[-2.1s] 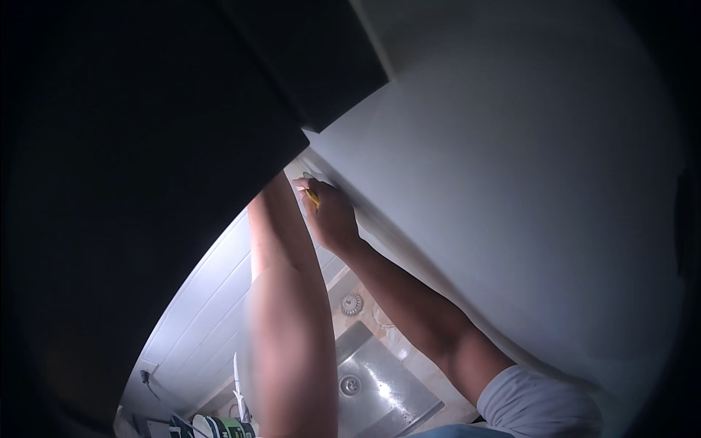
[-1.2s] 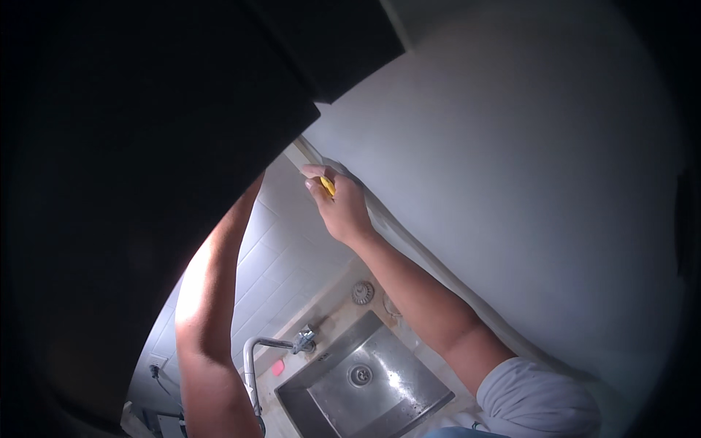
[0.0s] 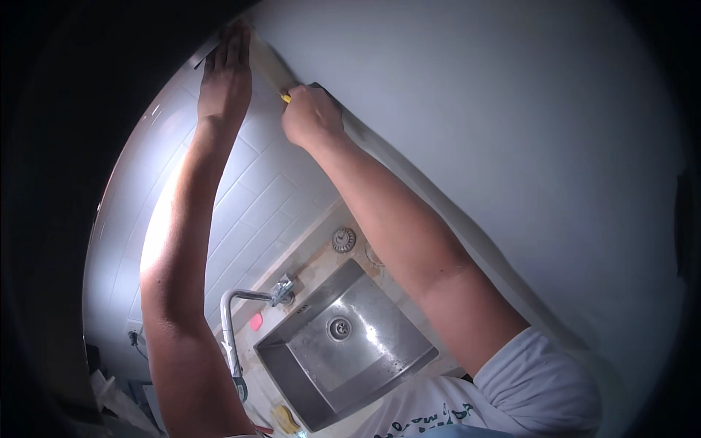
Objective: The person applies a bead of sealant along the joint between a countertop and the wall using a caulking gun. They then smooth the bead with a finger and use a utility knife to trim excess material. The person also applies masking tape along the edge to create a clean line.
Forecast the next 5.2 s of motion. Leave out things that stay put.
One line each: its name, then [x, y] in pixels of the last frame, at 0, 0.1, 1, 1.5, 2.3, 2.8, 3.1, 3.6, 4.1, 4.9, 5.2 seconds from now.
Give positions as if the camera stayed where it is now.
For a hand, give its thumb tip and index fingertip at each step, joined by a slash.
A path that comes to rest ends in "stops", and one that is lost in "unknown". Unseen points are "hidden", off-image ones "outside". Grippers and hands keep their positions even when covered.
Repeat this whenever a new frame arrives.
yellow utility knife: [287, 99] [287, 98] [344, 168] [354, 180] [337, 162] [337, 161] [337, 165] [355, 188] [359, 201] [351, 185] [352, 186]
left hand: [234, 64]/[244, 29] [234, 67]/[244, 31] [259, 114]/[276, 82] [256, 110]/[278, 80] unknown
right hand: [294, 105]/[296, 106] [293, 105]/[295, 107] [332, 162]/[330, 143] [351, 175]/[345, 161] [337, 165]/[332, 156] [339, 162]/[333, 152] [338, 164]/[333, 154] [349, 184]/[347, 172] [362, 201]/[358, 195] [355, 192]/[356, 191] [351, 192]/[354, 187]

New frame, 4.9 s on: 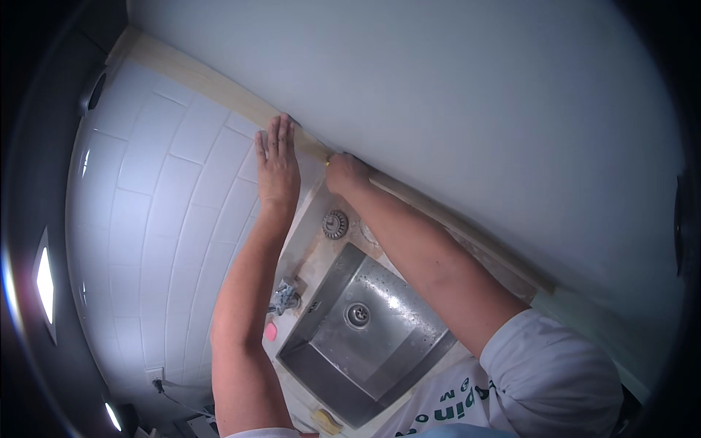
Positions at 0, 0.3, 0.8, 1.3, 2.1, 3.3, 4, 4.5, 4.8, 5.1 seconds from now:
yellow utility knife: [328, 163] [329, 163] [381, 211] [382, 213] [324, 171] [327, 168] [336, 178] [335, 174] [332, 211] [413, 332]
roll of beige masking tape: hidden hidden [345, 172] [345, 172] [343, 165] [343, 166] [402, 252] [423, 262] [433, 276] [465, 308]
left hand: [285, 156]/[288, 122] [307, 176]/[313, 146] [323, 180]/[324, 156] [362, 211]/[351, 194] [321, 181]/[318, 175] [325, 182]/[322, 172] [323, 189]/[324, 159] [326, 190]/[334, 159] [346, 230]/[330, 203] [425, 347]/[413, 326]
right hand: [333, 170]/[335, 168] [330, 171]/[332, 163] [374, 217]/[376, 203] [370, 200]/[367, 202] [348, 176]/[343, 162] [351, 178]/[350, 167] [401, 259]/[396, 247] [423, 270]/[415, 255] [440, 286]/[432, 260] [481, 315]/[483, 275]

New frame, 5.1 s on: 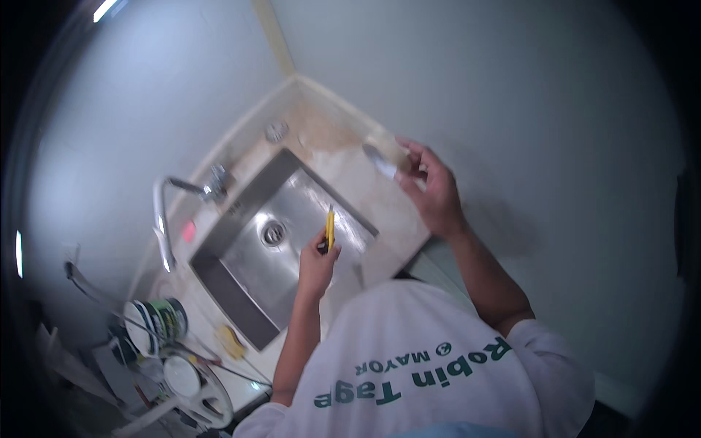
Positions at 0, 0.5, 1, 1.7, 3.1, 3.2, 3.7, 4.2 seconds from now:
yellow utility knife: [330, 230] [394, 209] [395, 223] stops
roll of beige masking tape: [387, 155] [450, 242] [447, 254] [499, 307] [553, 252] [564, 237] [536, 218] [507, 52]
left hand: [340, 246]/[330, 228] [399, 227]/[387, 206] [436, 244]/[431, 224] [478, 277]/[483, 266] [482, 249]/[439, 181] [516, 251]/[491, 189] [526, 225]/[503, 171] [458, 26]/outside
right hand: [399, 173]/[402, 141] [450, 265]/[453, 255] [443, 276]/[449, 257] [498, 277]/[505, 269] [532, 287]/[538, 274] [541, 275]/[545, 262] [536, 242]/[514, 228] [553, 113]/[533, 96]

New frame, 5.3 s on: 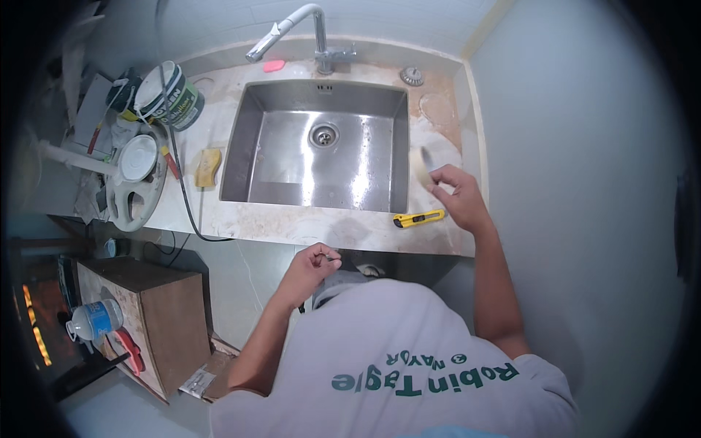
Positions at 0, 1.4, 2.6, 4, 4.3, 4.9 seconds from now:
roll of beige masking tape: [424, 169] [562, 73] [570, 152] hidden hidden [666, 160]
left hand: [339, 260]/[337, 263] [561, 55]/[555, 46] [568, 116]/[578, 122] outside outside outside
right hand: [431, 185]/[430, 179] [543, 96]/[552, 84] [566, 196]/[561, 172] unknown

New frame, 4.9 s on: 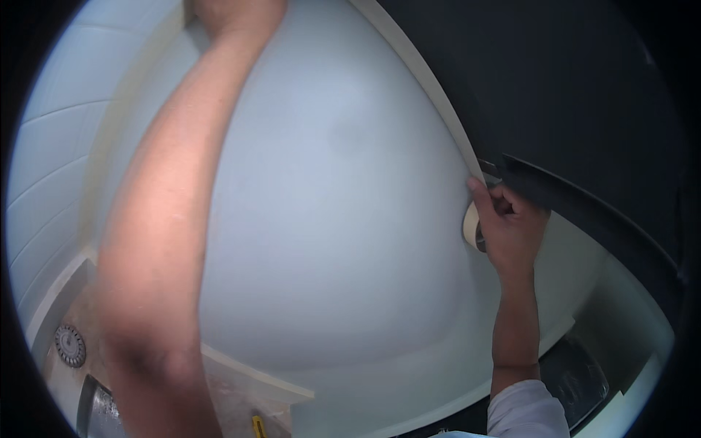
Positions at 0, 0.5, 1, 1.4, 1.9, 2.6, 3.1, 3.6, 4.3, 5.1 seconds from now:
roll of beige masking tape: [479, 227] [483, 233] [476, 233] [467, 234] [477, 231] [475, 224] [479, 219] [478, 231] [484, 239] [467, 225]
right hand: [473, 185]/[487, 205] [482, 178]/[499, 213] [474, 175]/[492, 208] [468, 169]/[479, 202] [482, 174]/[490, 196] [477, 172]/[487, 193] [479, 167]/[489, 180] [483, 163]/[495, 197] [494, 173]/[501, 179] [474, 158]/[482, 160]

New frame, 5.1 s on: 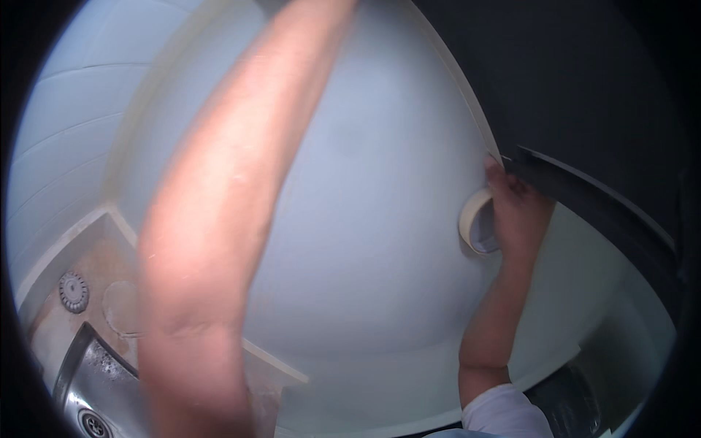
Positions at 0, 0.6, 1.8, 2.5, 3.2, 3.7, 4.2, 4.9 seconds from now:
roll of beige masking tape: [482, 221] [496, 230] [504, 227] [500, 226] [482, 217] [480, 207] [491, 211] [538, 166]
left hand: outside outside outside outside [458, 51]/[457, 38] [509, 188]/[470, 143] [491, 181]/[461, 143] [483, 187]/[459, 157]
right hand: [492, 158]/[500, 162] [502, 174]/[509, 198] [505, 172]/[517, 192] [507, 169]/[516, 178] [497, 165]/[500, 170] [500, 164]/[503, 162] [495, 210]/[511, 184] [527, 194]/[544, 175]

